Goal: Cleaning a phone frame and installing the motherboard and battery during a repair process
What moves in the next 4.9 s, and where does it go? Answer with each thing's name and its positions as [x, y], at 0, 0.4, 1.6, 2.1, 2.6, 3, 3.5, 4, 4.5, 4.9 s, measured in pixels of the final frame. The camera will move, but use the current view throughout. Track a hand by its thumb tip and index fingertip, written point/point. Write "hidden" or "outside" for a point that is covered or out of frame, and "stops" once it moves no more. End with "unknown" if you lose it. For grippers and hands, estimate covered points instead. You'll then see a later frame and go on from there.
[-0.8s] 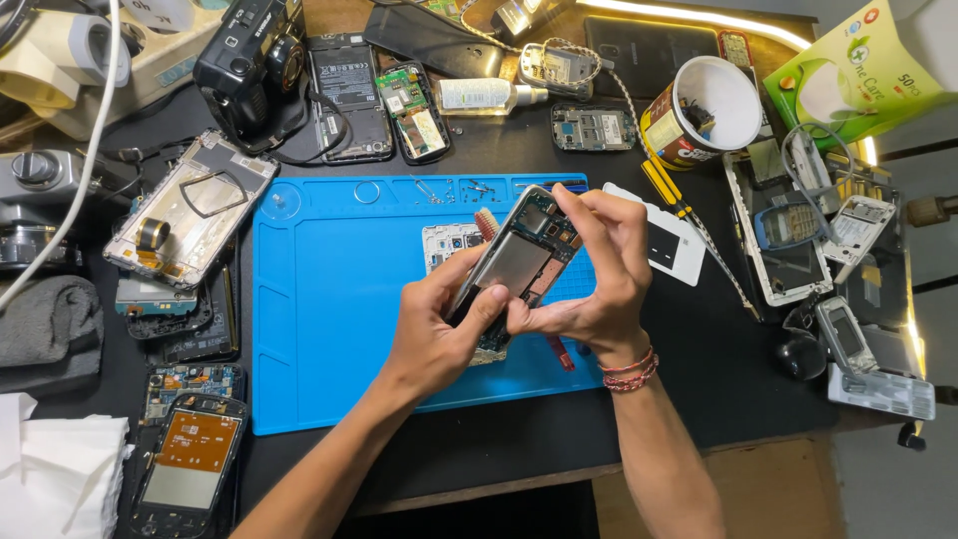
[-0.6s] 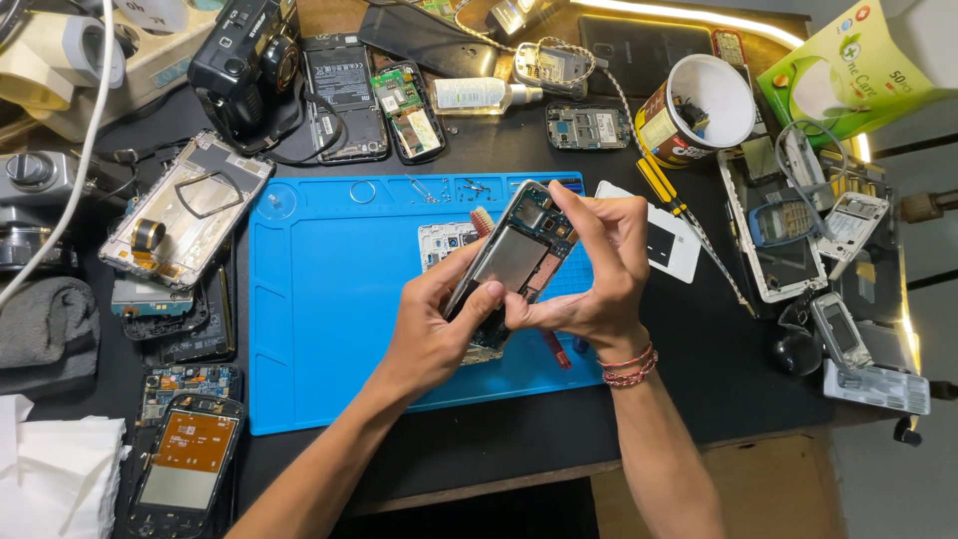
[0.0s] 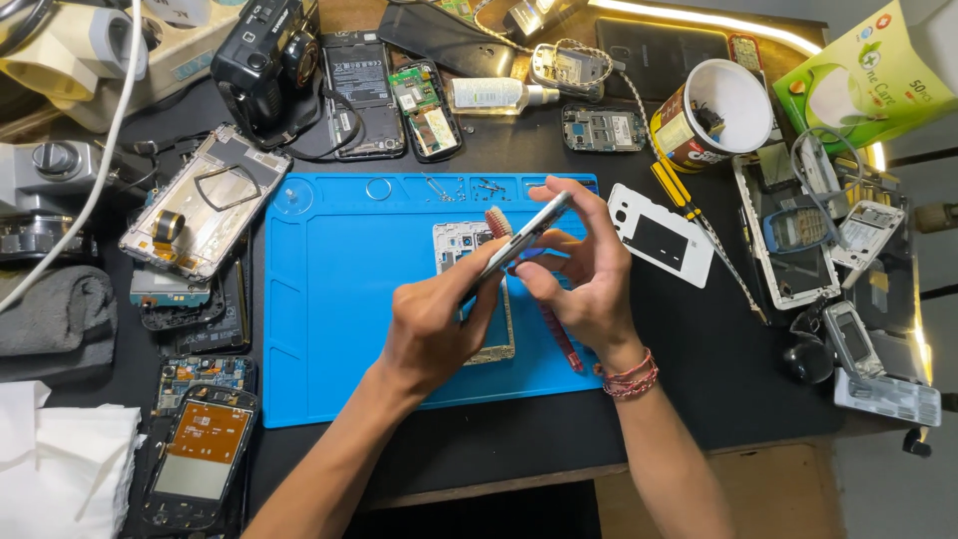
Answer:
opened smartphone with exposed blue motherboard: [516, 246] [524, 255] [507, 248] [517, 256] [527, 257] [493, 245] [496, 245] [494, 241] [497, 237] [506, 243]
left hand: [495, 271]/[518, 242] [494, 270]/[512, 262] [492, 263]/[483, 261] [498, 268]/[497, 262] [536, 268]/[537, 259] [484, 246]/[482, 240] [486, 247]/[485, 238] [487, 243]/[481, 240] [502, 249]/[490, 249] [510, 254]/[498, 262]
right hand: [522, 268]/[553, 185] [538, 269]/[546, 194] [556, 255]/[561, 176] [544, 255]/[563, 180] [570, 244]/[564, 174] [578, 219]/[569, 193] [575, 218]/[573, 207] [571, 209]/[567, 198] [565, 206]/[563, 200] [610, 189]/[600, 186]

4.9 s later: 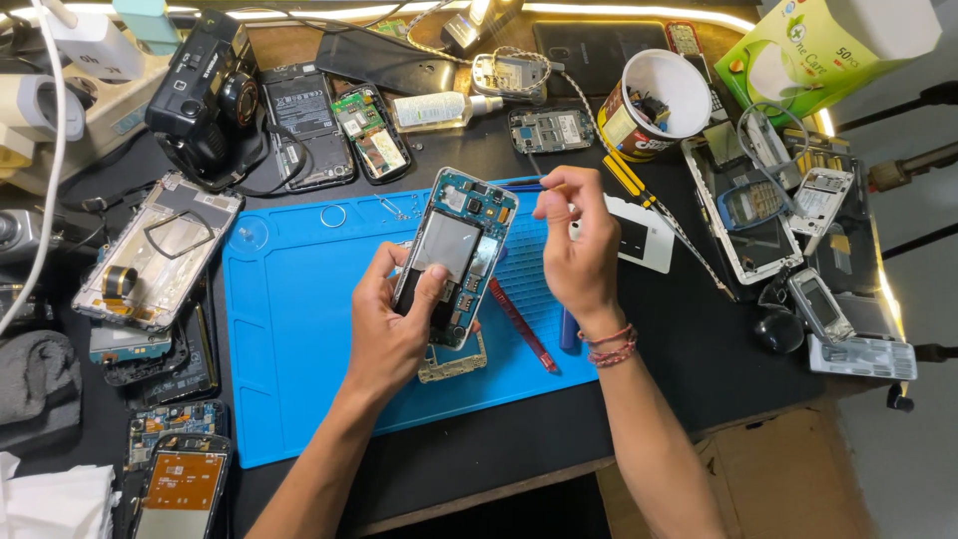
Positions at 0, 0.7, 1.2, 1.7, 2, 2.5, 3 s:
opened smartphone with exposed blue motherboard: [454, 256] [475, 262] [489, 261] [483, 261] [484, 265] [474, 274] [472, 276]
left hand: [458, 266]/[449, 275] [471, 281]/[452, 294] [475, 284]/[472, 267] [465, 285]/[470, 270] [468, 291]/[471, 266] [468, 293]/[446, 289] [482, 304]/[458, 278]
right hand: [553, 190]/[543, 188] [482, 241]/[474, 237] [503, 234]/[492, 231] [496, 239]/[484, 245] [504, 239]/[492, 244] [481, 263]/[475, 254] [474, 267]/[474, 260]

